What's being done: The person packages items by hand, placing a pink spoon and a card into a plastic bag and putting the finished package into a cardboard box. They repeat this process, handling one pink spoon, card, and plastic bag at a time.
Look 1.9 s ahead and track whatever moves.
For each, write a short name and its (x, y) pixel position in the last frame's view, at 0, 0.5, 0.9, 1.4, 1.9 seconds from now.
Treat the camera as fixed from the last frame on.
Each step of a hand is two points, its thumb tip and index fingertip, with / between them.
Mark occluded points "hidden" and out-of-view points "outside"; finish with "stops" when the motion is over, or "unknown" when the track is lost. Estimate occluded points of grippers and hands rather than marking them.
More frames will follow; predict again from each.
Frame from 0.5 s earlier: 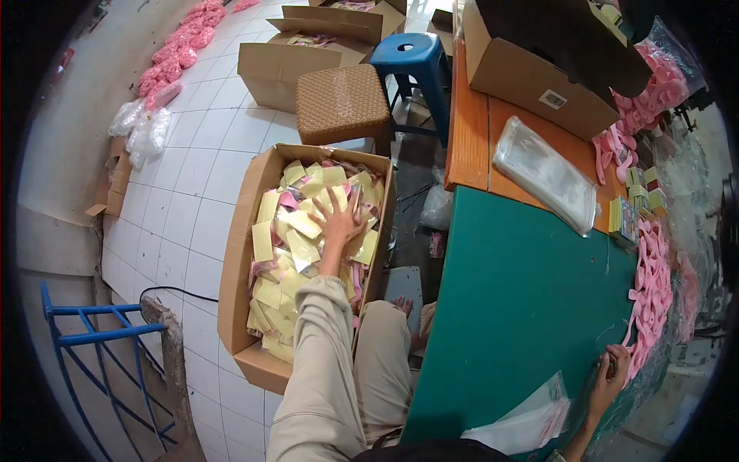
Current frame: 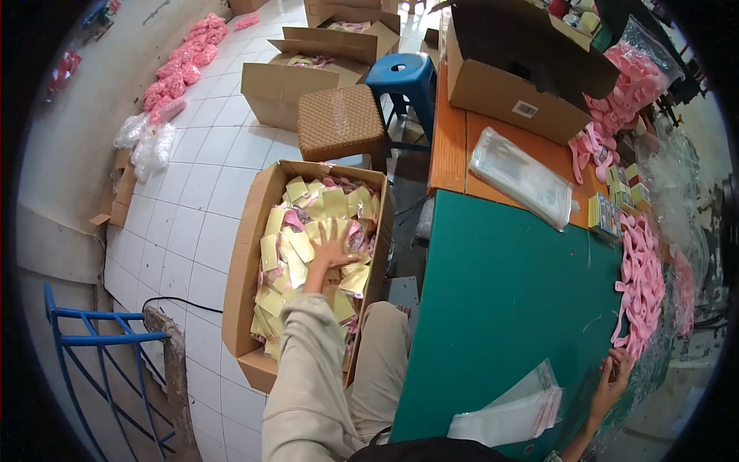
left hand: (357, 260)/(346, 225) (335, 314)/(322, 288) (333, 331)/(313, 303) (325, 343)/(298, 313) (325, 355)/(311, 329)

